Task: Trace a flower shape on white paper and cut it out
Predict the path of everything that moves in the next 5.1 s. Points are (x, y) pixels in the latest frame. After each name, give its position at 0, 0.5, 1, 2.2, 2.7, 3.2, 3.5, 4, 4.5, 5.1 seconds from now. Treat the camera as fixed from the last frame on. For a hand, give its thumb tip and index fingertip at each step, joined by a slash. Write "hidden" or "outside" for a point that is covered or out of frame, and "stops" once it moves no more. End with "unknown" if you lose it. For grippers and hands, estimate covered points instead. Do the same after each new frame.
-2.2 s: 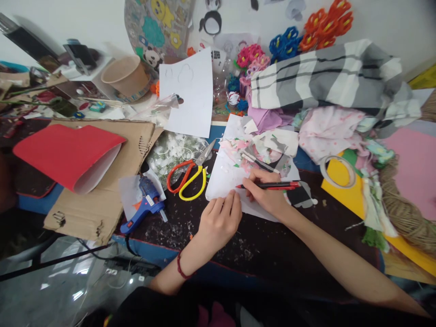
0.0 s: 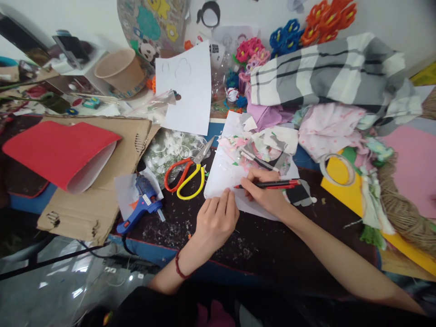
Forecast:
red and black pen: (267, 184) (268, 184) (270, 182) (268, 182) (266, 184) (268, 182) (268, 182) (268, 182) (302, 203) (277, 208)
right hand: (241, 179)/(249, 192) (243, 177)/(252, 190) (243, 175)/(252, 188) (240, 177)/(251, 189) (239, 178)/(249, 190) (242, 176)/(252, 189) (242, 177)/(252, 189) (243, 178)/(253, 189) (263, 175)/(269, 179) (253, 183)/(253, 197)

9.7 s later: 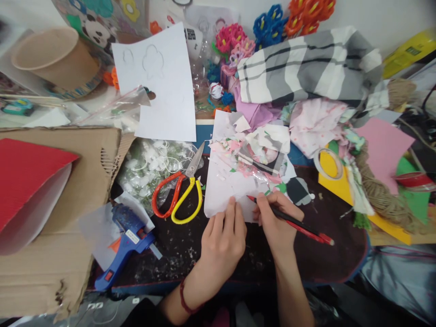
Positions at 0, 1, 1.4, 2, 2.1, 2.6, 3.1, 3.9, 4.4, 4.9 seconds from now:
red and black pen: (290, 220) (292, 203) (291, 205) (292, 206) (292, 205) (297, 206) (295, 206) (299, 206) stops
right hand: (258, 194)/(260, 209) (258, 186)/(263, 201) (257, 188)/(262, 203) (258, 187)/(263, 202) (258, 187)/(263, 202) (261, 186)/(264, 201) (262, 186)/(266, 202) (264, 187)/(269, 203) stops

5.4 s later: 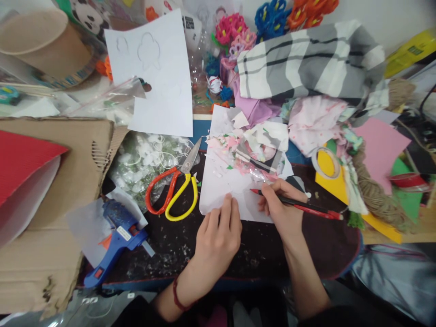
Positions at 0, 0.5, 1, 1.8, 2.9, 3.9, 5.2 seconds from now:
red and black pen: (296, 203) (296, 203) (320, 201) (271, 180) (275, 179) stops
left hand: (232, 216)/(236, 201) (232, 215)/(236, 200) (249, 220)/(249, 202) (243, 220)/(247, 213) stops
right hand: (262, 183)/(266, 200) (263, 181)/(265, 198) (285, 175)/(289, 189) (237, 175)/(249, 187) (240, 173)/(251, 186) stops

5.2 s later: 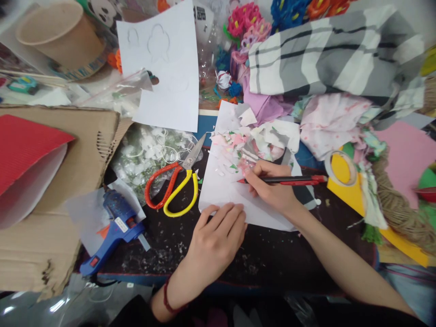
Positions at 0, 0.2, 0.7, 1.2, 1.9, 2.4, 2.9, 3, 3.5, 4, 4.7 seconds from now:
red and black pen: (282, 181) (282, 181) (284, 180) (286, 179) (289, 179) stops
right hand: (246, 171)/(254, 187) (245, 171)/(255, 187) (247, 172)/(256, 187) (249, 172)/(257, 188) (252, 173)/(259, 189) stops

